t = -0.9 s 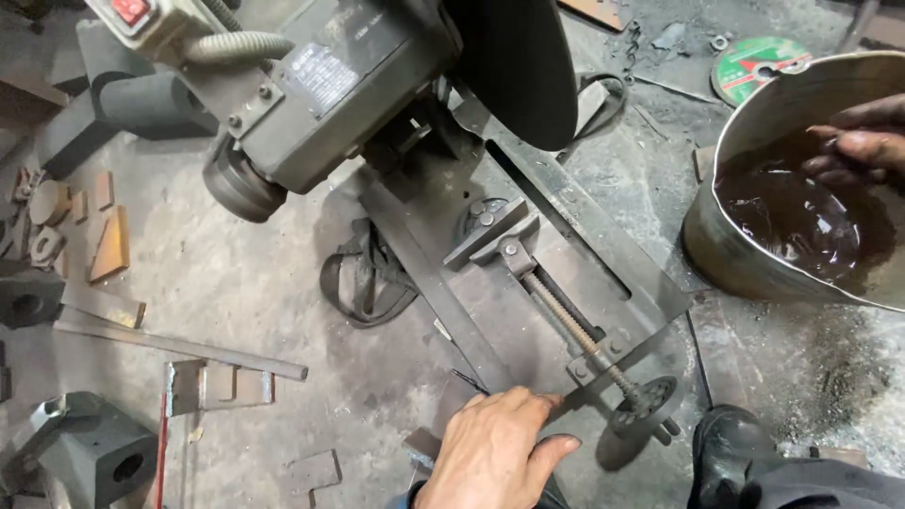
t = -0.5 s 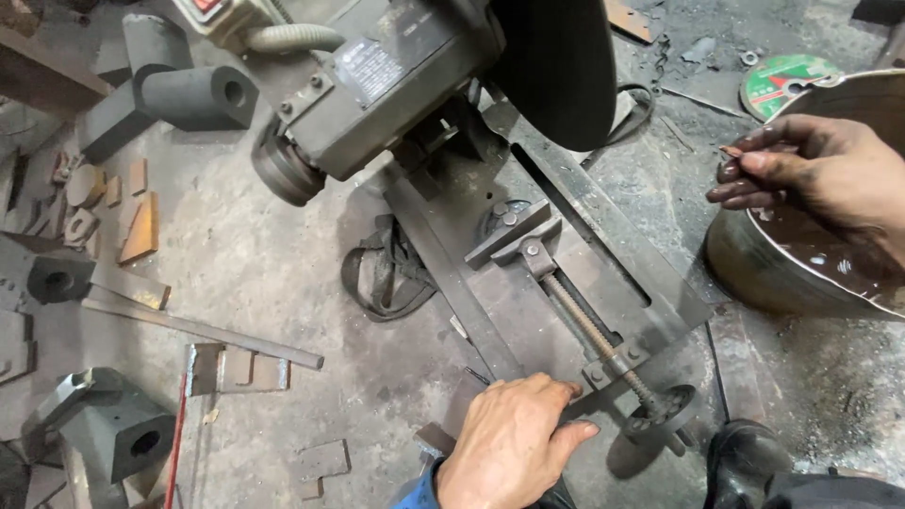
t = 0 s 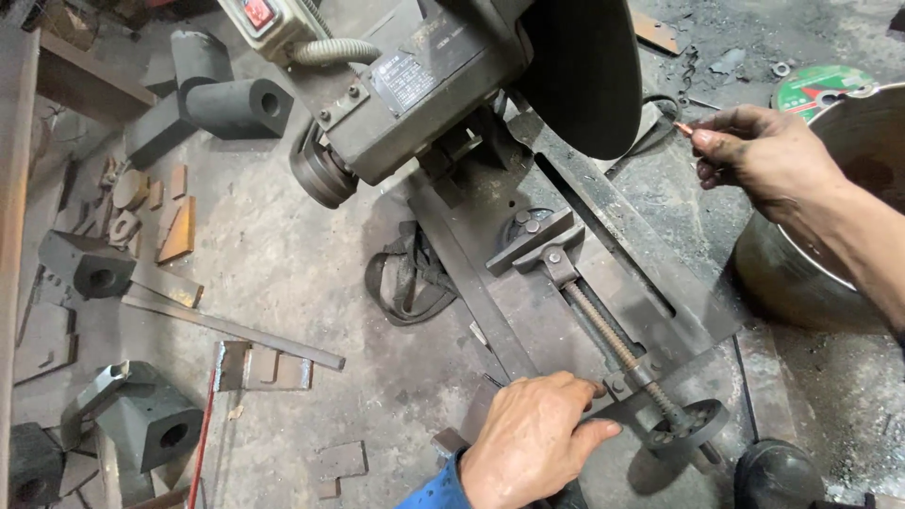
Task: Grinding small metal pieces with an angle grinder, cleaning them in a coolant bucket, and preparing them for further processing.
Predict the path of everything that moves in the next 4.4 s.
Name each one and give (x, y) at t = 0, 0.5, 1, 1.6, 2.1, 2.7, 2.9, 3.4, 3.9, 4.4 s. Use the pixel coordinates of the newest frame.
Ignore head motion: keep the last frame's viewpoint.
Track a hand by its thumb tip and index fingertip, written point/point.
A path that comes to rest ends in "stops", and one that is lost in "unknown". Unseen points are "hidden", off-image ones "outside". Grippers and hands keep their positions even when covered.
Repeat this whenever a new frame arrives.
small copper-colored metal pin: (684, 130) (637, 126) (616, 155) stops
right hand: (700, 135)/(695, 134) (654, 134)/(647, 131) (624, 157)/(617, 151) (611, 165)/(608, 161) (611, 170)/(612, 164) (613, 169)/(615, 162) stops

